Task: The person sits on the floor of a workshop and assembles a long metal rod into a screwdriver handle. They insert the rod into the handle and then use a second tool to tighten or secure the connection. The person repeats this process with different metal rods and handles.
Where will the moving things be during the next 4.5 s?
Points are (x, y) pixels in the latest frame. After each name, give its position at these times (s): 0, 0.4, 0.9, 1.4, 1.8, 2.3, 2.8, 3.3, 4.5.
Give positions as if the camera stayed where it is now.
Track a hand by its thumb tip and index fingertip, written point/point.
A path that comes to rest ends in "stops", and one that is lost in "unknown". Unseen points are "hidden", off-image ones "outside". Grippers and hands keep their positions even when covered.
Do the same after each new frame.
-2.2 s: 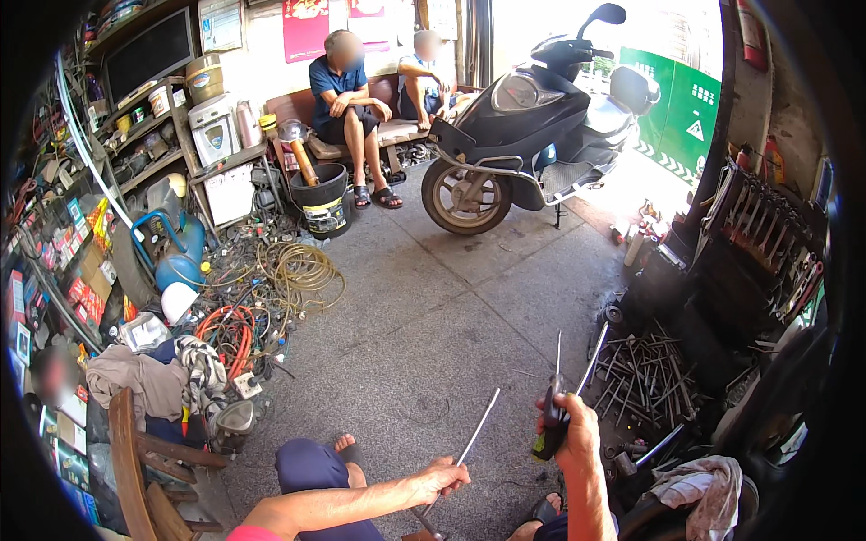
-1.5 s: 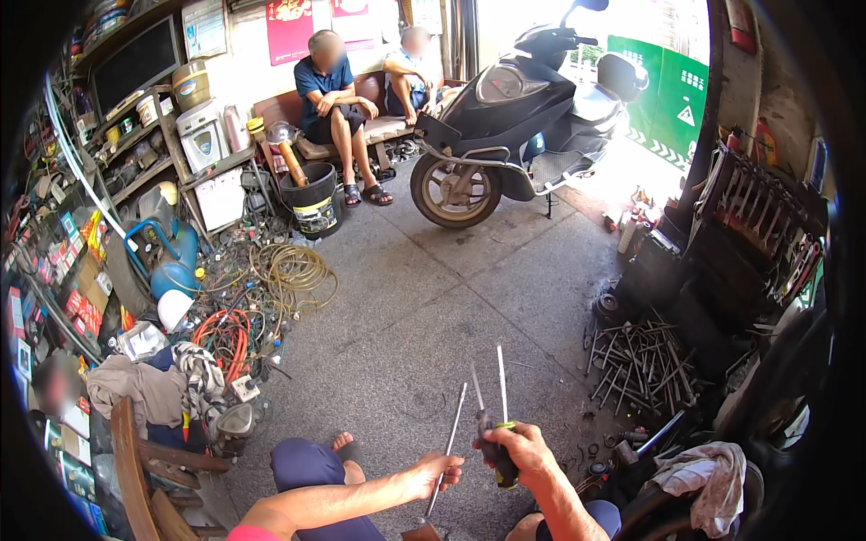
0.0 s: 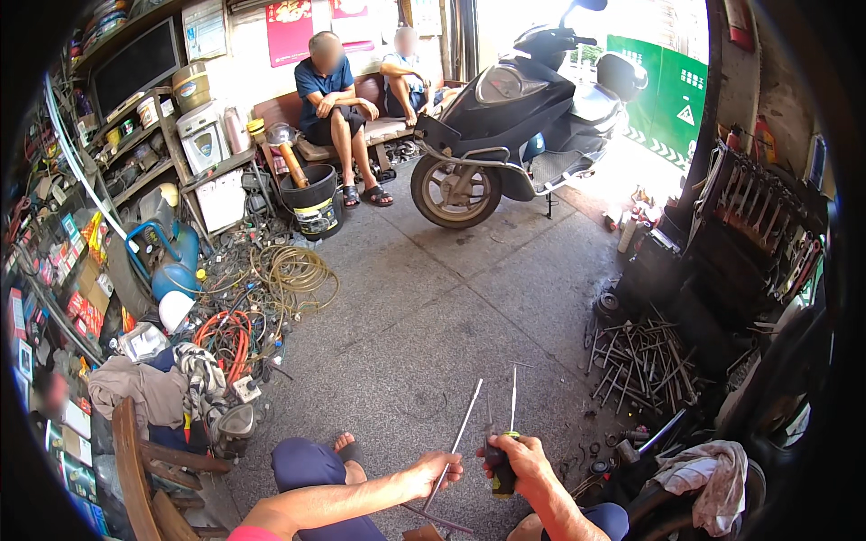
pair of screwdrivers with dark and green-black handles: (505, 449) (505, 431) (481, 458) (513, 437) (518, 435) (517, 436) (516, 437) (485, 458) (514, 439)
right hand: (493, 438)/(489, 446) (500, 428)/(496, 427) (470, 460)/(470, 465) (506, 431)/(505, 434) (513, 427)/(508, 431) (513, 427)/(507, 432) (511, 430)/(507, 434) (479, 456)/(475, 458) (510, 431)/(507, 436)

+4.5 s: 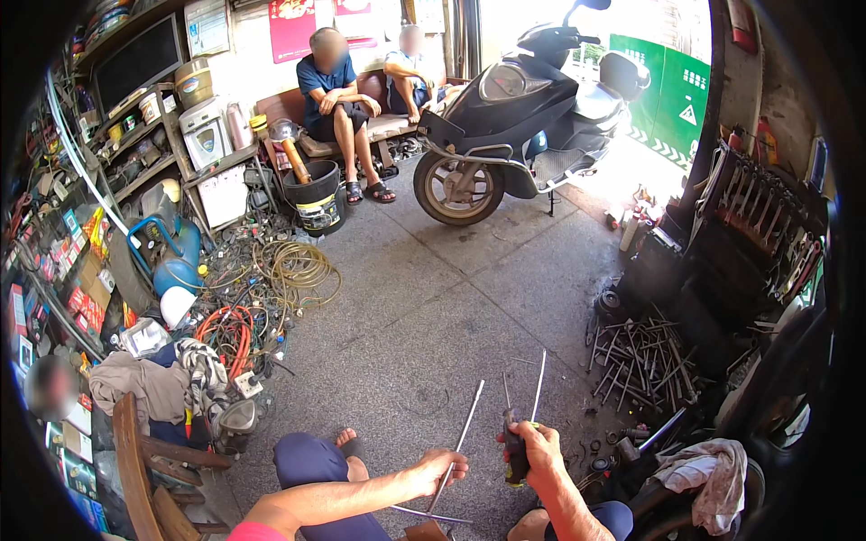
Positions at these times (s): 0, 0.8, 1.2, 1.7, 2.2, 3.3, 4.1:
metal T-handle socket wrench: (456, 453) (458, 452) (458, 452) (458, 453) (462, 455) (454, 453) (456, 429)
pair of screwdrivers with dark and green-black handles: (518, 434) (516, 436) (514, 437) (499, 444) (514, 434) (515, 428) (476, 446)
left hand: (462, 456)/(464, 463) (462, 456)/(465, 463) (463, 458)/(464, 463) (464, 458)/(464, 463) (466, 460)/(467, 465) (467, 458)/(463, 464) (446, 408)/(467, 427)
right hand: (515, 426)/(511, 431) (511, 429)/(507, 433) (509, 430)/(506, 435) (491, 443)/(490, 445) (507, 429)/(505, 433) (515, 417)/(505, 422) (463, 442)/(465, 444)

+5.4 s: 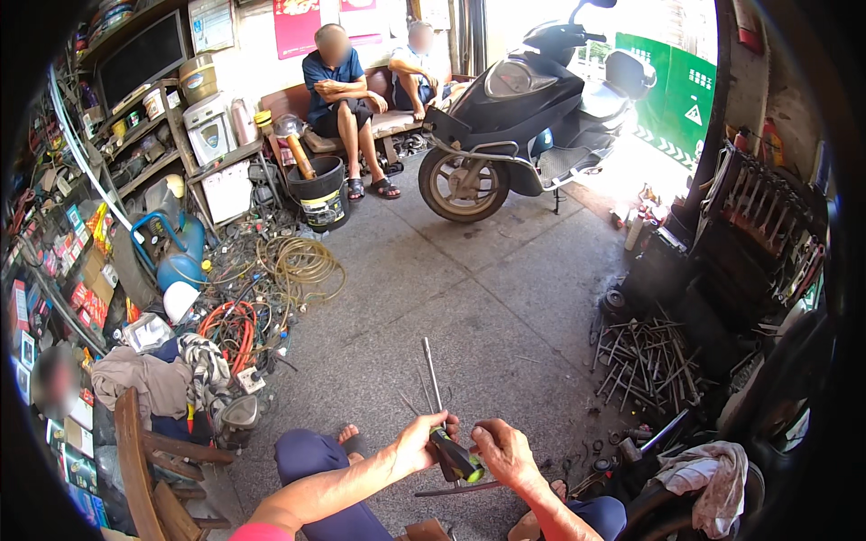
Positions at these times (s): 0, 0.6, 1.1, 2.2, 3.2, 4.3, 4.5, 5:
metal T-handle socket wrench: (441, 417) (446, 404) (452, 411) (481, 384) (478, 387) (463, 378) (465, 380) (415, 399)
pair of screwdrivers with dark and green-black handles: (444, 441) (436, 437) (437, 430) (434, 409) (439, 407) (436, 410) (433, 403) (419, 392)
left hand: (446, 412)/(456, 421) (439, 396)/(460, 400) (435, 393)/(457, 399) (435, 385)/(442, 381) (443, 385)/(446, 370) (431, 376)/(445, 380) (429, 372)/(446, 373) (419, 360)/(427, 368)
right hand: (477, 429)/(477, 428) (460, 447)/(461, 454) (445, 464)/(455, 460) (445, 429)/(465, 410) (448, 426)/(457, 436) (434, 441)/(456, 417) (439, 437)/(457, 414) (438, 445)/(448, 440)

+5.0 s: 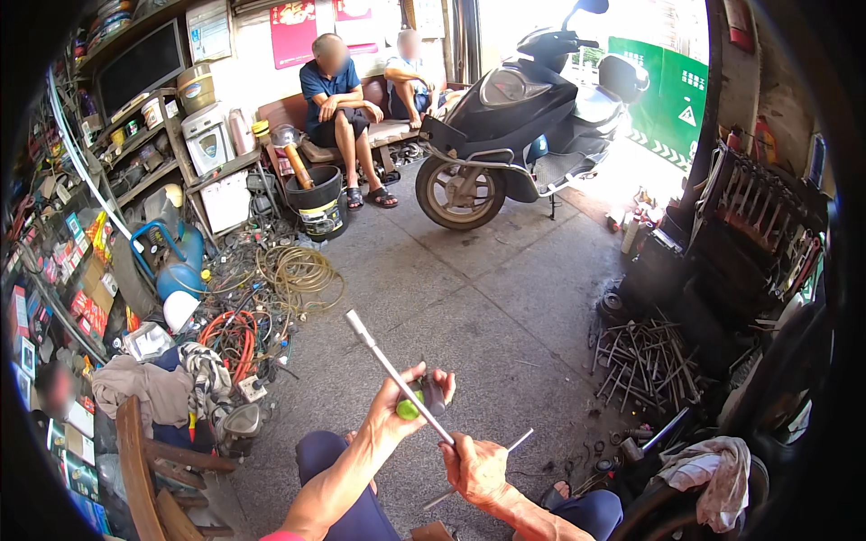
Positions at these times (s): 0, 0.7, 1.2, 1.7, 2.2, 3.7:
metal T-handle socket wrench: (417, 403) (403, 417) (375, 424) (374, 446) (394, 450) (412, 433)
pair of screwdrivers with dark and green-black handles: (421, 396) (410, 405) (419, 414) (415, 409) (411, 427) (411, 417)
left hand: (420, 365)/(427, 373) (415, 370)/(425, 380) (426, 381)/(441, 394) (424, 382)/(435, 394) (420, 397)/(428, 414) (421, 395)/(432, 405)
right hand: (440, 447)/(450, 442) (440, 450)/(452, 448) (436, 455)/(449, 457) (439, 462)/(453, 462) (451, 471)/(458, 464) (467, 460)/(471, 457)

